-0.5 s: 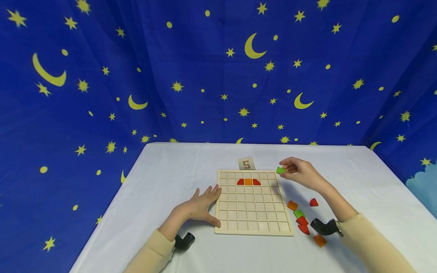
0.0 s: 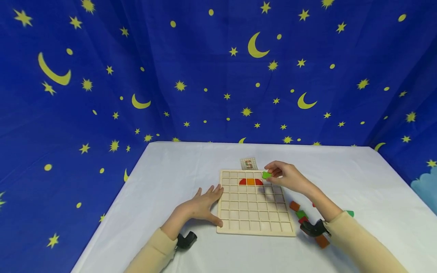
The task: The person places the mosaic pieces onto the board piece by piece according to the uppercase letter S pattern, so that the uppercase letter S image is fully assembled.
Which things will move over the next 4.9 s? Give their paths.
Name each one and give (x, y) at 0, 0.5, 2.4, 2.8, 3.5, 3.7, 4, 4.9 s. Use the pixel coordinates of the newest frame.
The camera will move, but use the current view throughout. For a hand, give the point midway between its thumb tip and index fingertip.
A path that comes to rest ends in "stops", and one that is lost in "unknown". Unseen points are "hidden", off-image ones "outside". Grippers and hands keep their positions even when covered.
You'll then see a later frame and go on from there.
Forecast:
light green square tile: (266, 175) (253, 176) (243, 187) stops
right hand: (265, 175) (251, 176) (241, 185) (238, 186) (239, 186) (239, 186) (239, 180) (261, 171)

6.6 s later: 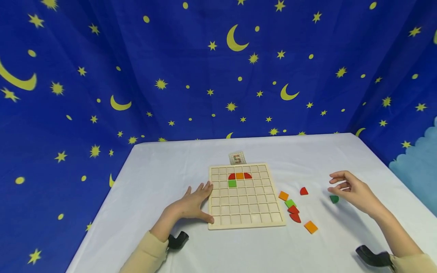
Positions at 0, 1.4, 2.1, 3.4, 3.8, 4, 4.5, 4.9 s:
dark green quarter-circle tile: (334, 199) (335, 199) (331, 197) (331, 182) (312, 174) (301, 173) (274, 172) (256, 174)
right hand: (329, 182) (333, 199) (331, 197) (330, 181) (313, 173) (302, 172) (273, 171) (254, 173)

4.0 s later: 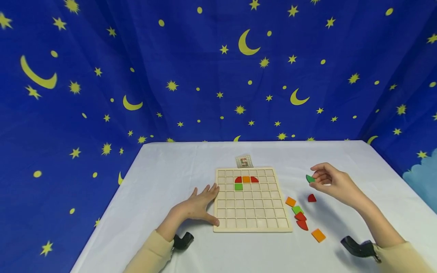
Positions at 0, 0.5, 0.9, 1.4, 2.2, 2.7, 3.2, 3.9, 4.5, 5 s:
dark green quarter-circle tile: (310, 179) (282, 177) (263, 177) (248, 180) (239, 186) (239, 189) (239, 194) stops
right hand: (311, 178) (281, 176) (261, 176) (245, 179) (237, 186) (236, 189) (236, 194) (235, 193) (237, 183) (264, 177)

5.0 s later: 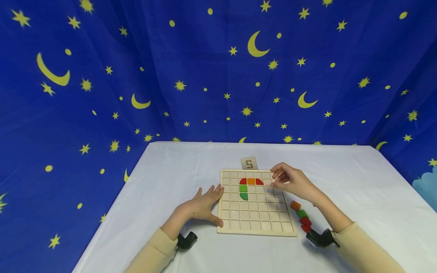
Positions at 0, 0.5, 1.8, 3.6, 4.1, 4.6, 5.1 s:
orange square tile: (296, 206) (296, 206) (295, 204) (256, 182) (250, 189) (251, 195) (251, 196)
right hand: (270, 179) (291, 184) (293, 203) (254, 182) (248, 188) (249, 194) (248, 195)

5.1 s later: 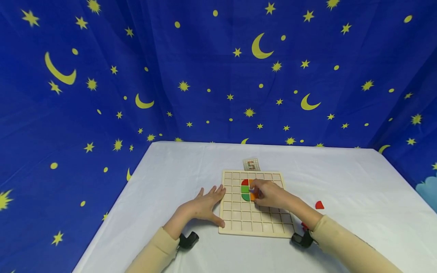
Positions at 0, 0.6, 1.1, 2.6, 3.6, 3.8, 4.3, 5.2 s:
red quarter-circle tile: (320, 206) (320, 206) (320, 206) (320, 206) (319, 203) (319, 203) (319, 203) (319, 185)
right hand: (251, 196) (251, 188) (260, 182) (316, 200) (314, 201) (315, 202) (313, 202) (314, 184)

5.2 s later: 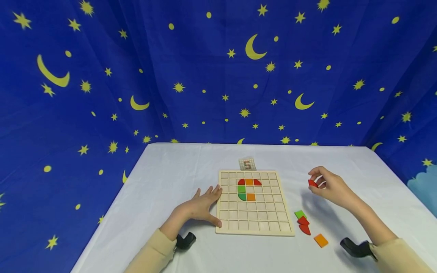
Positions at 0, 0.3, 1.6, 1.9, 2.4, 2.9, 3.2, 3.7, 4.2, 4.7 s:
red quarter-circle tile: (313, 184) (302, 179) (262, 187) (261, 193) (259, 196) stops
right hand: (309, 182) (298, 177) (258, 186) (255, 193) (254, 196) (255, 194) (267, 184) (299, 192) (297, 208) (295, 211)

